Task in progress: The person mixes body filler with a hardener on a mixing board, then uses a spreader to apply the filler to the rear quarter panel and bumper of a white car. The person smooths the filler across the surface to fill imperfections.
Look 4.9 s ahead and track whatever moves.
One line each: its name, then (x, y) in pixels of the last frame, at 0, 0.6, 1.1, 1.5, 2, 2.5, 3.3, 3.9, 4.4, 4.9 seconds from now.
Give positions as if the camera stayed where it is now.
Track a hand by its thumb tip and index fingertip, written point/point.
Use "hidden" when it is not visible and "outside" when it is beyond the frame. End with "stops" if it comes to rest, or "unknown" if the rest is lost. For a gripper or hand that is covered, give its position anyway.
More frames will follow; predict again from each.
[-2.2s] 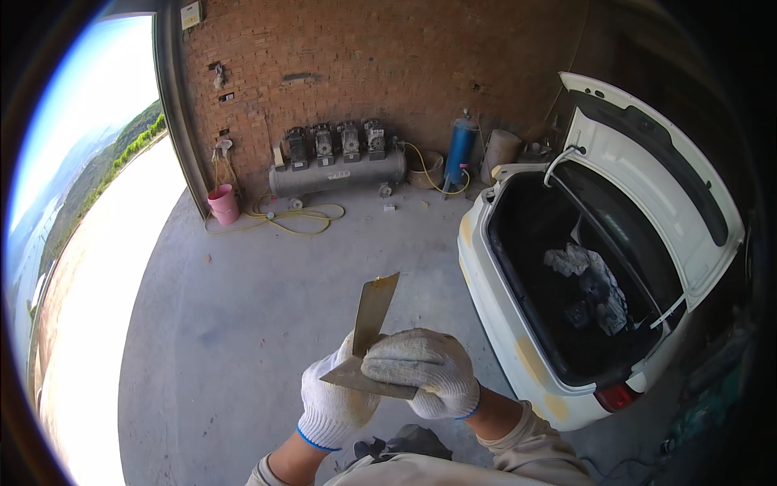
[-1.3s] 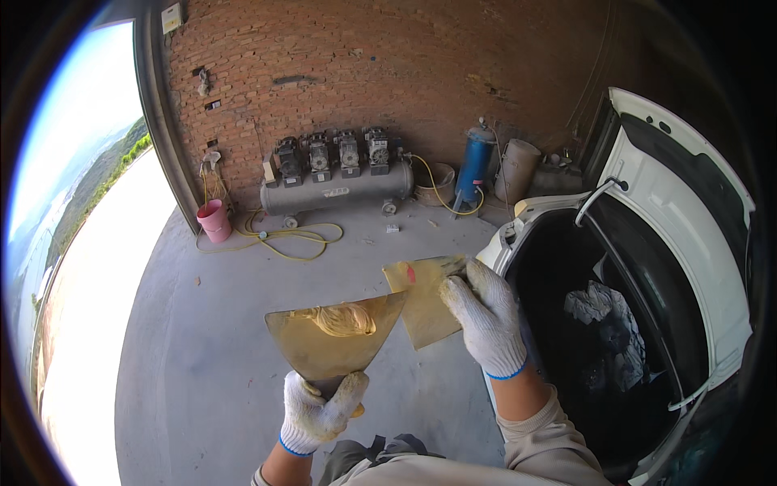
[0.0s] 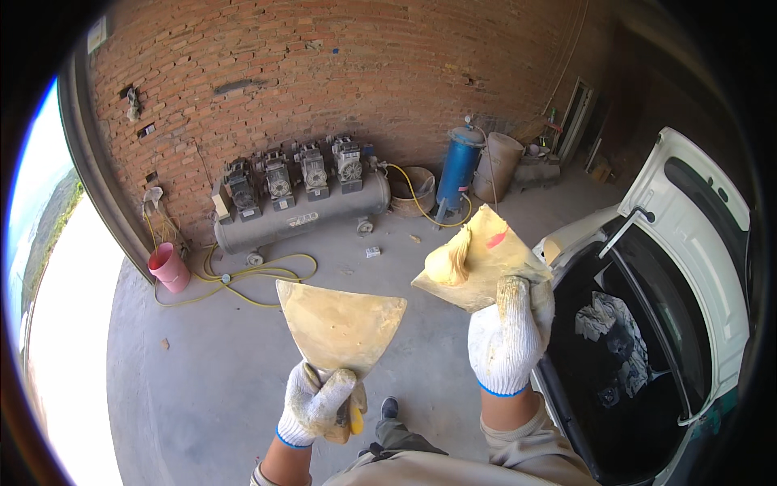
wide putty knife with yellow handle: (338, 328) (364, 255) (342, 220) (295, 209) (339, 222) (342, 232) (352, 244) (390, 293) (359, 253) (342, 269)
flat rectangular filler spreader: (481, 264) (413, 234) (399, 184) (385, 203) (388, 193) (389, 244) (411, 251) (438, 216) (428, 244) (413, 257)
left hand: (354, 371)/(361, 374) (367, 280)/(364, 292) (340, 251)/(338, 262) (301, 240)/(301, 260) (331, 248)/(343, 250) (333, 264)/(341, 262) (328, 256)/(347, 275) (369, 299)/(370, 316) (339, 265)/(343, 288) (316, 275)/(329, 291)
right hand: (503, 285)/(494, 246) (420, 246)/(403, 223) (412, 197)/(398, 178) (395, 208)/(395, 199) (386, 206)/(383, 184) (389, 230)/(375, 220) (410, 222)/(390, 243) (437, 194)/(405, 204) (416, 224)/(391, 229) (400, 231)/(394, 252)

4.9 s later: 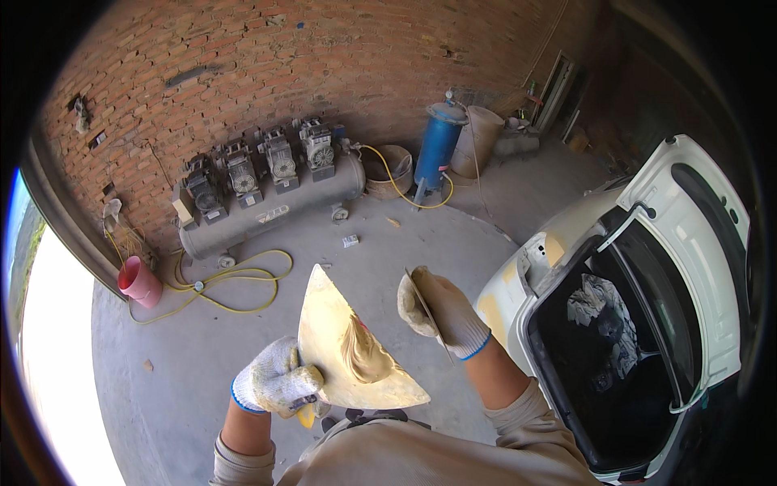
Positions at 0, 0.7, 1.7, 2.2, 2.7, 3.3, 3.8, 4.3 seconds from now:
wide putty knife with yellow handle: (345, 352) (311, 308) (392, 277) (446, 261) (454, 261) (451, 163) (465, 138) (476, 119)
flat rectangular filler spreader: (427, 311) (431, 279) (450, 310) (482, 306) (479, 220) (477, 162) (485, 126) (511, 102)
left hand: (316, 376)/(330, 376) (312, 351)/(312, 338) (406, 339)/(404, 331) (454, 313)/(443, 295) (443, 273)/(447, 280) (451, 182)/(450, 186) (462, 153)/(462, 149) (468, 118)/(472, 126)
right hand: (409, 276)/(403, 306) (437, 284)/(433, 273) (454, 326)/(456, 295) (490, 320)/(498, 289) (488, 242)/(484, 213) (473, 174)/(476, 152) (483, 134)/(485, 122) (507, 107)/(508, 101)

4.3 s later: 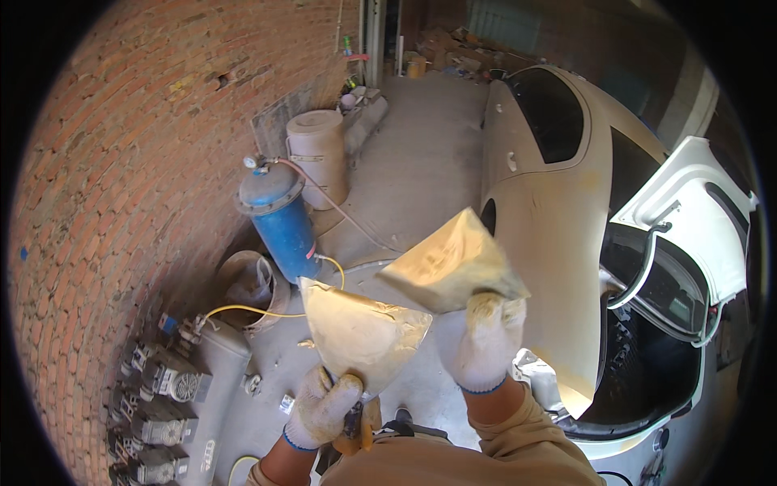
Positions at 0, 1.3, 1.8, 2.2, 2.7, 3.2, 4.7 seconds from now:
wide putty knife with yellow handle: (361, 337) (427, 181) (367, 302) (429, 477) outside hidden (688, 472)
flat rectangular filler spreader: (455, 267) (424, 197) (443, 317) outside hidden hidden hidden
left hand: (352, 380)/(367, 369) (388, 211)/(411, 203) (380, 276)/(389, 314) (406, 474)/(403, 474) outside unknown
right hand: (459, 312)/(441, 264) (422, 235)/(438, 198) (409, 343)/(452, 314) outside unknown

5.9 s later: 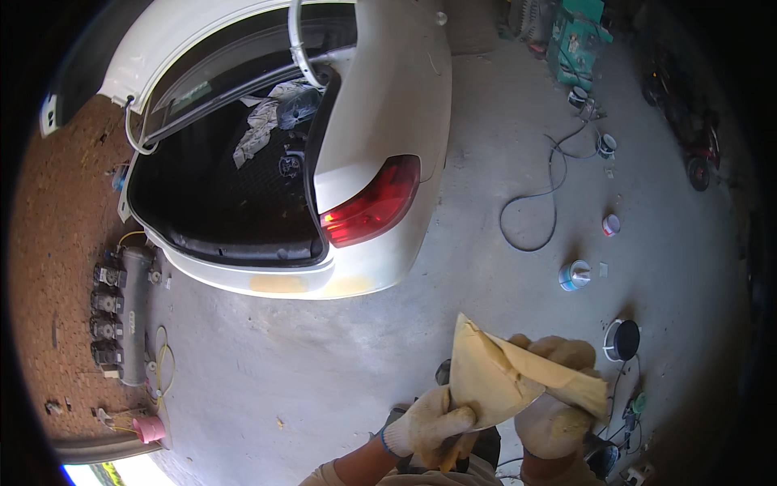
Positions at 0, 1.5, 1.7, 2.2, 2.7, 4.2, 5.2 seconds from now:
wide putty knife with yellow handle: (486, 379) (92, 378) (80, 355) (73, 306) (76, 260) (101, 169) (130, 176)
flat rectangular filler spreader: (559, 379) (85, 391) (70, 369) (64, 303) (67, 253) (88, 176) (121, 226)
left hand: (471, 421)/(481, 414) (102, 394)/(96, 388) (88, 371)/(84, 366) (73, 319)/(77, 313) (77, 267)/(79, 266) (97, 182)/(100, 181) (128, 187)/(129, 185)
right hand: (557, 413)/(549, 375) (91, 396)/(81, 392) (71, 373)/(70, 367) (67, 297)/(66, 293) (72, 262)/(64, 257) (89, 182)/(87, 174) (117, 231)/(123, 230)

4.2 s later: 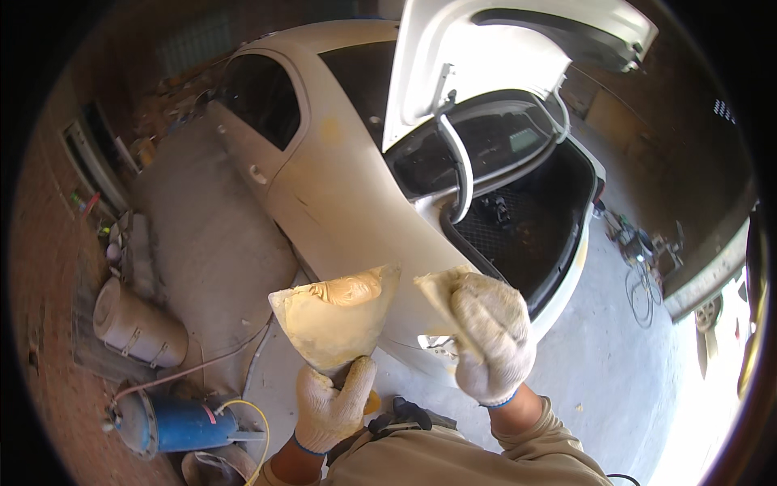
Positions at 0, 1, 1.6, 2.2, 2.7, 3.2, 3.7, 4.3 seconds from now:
wide putty knife with yellow handle: (334, 320) (337, 336) (321, 288) (318, 302) (319, 309) (316, 315) (369, 388) (403, 405)
flat rectangular filler spreader: (449, 306) (446, 416) (414, 387) (434, 351) (433, 348) (428, 348) (406, 386) (439, 417)
left hand: (368, 368)/(370, 360) (347, 365)/(344, 359) (327, 313)/(322, 313) (316, 320)/(313, 321) (315, 324)/(310, 326) (313, 331)/(307, 335) (347, 383)/(348, 390) (382, 402)/(368, 403)
right hand: (440, 337)/(430, 302) (460, 426)/(456, 414) (401, 389)/(414, 386) (415, 340)/(417, 331) (411, 343)/(417, 330) (410, 340)/(414, 329) (392, 402)/(413, 386) (433, 424)/(432, 416)

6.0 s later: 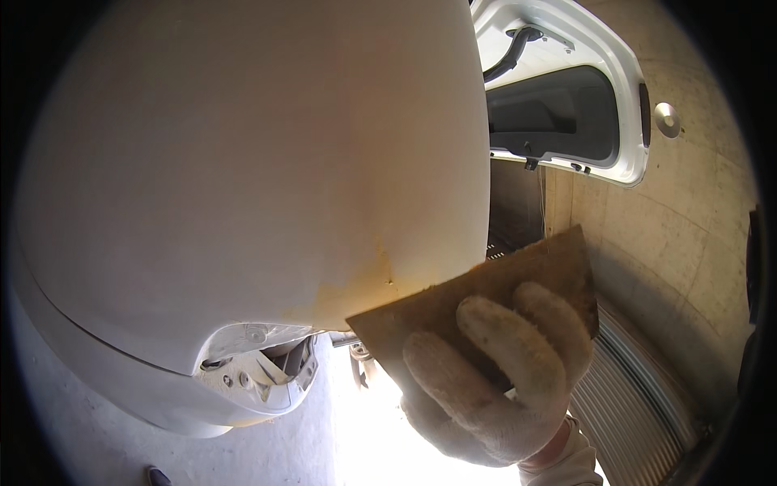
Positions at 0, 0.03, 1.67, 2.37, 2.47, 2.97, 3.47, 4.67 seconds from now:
flat rectangular filler spreader: (474, 310) (472, 299) (453, 272) (490, 305) (463, 269) (464, 300) (483, 318) (474, 335)
right hand: (400, 367)/(397, 358) (403, 360)/(401, 350) (426, 346)/(429, 292) (439, 356)/(454, 333) (438, 339)/(446, 293) (430, 346)/(419, 332) (417, 370)/(433, 363) (411, 375)/(422, 364)

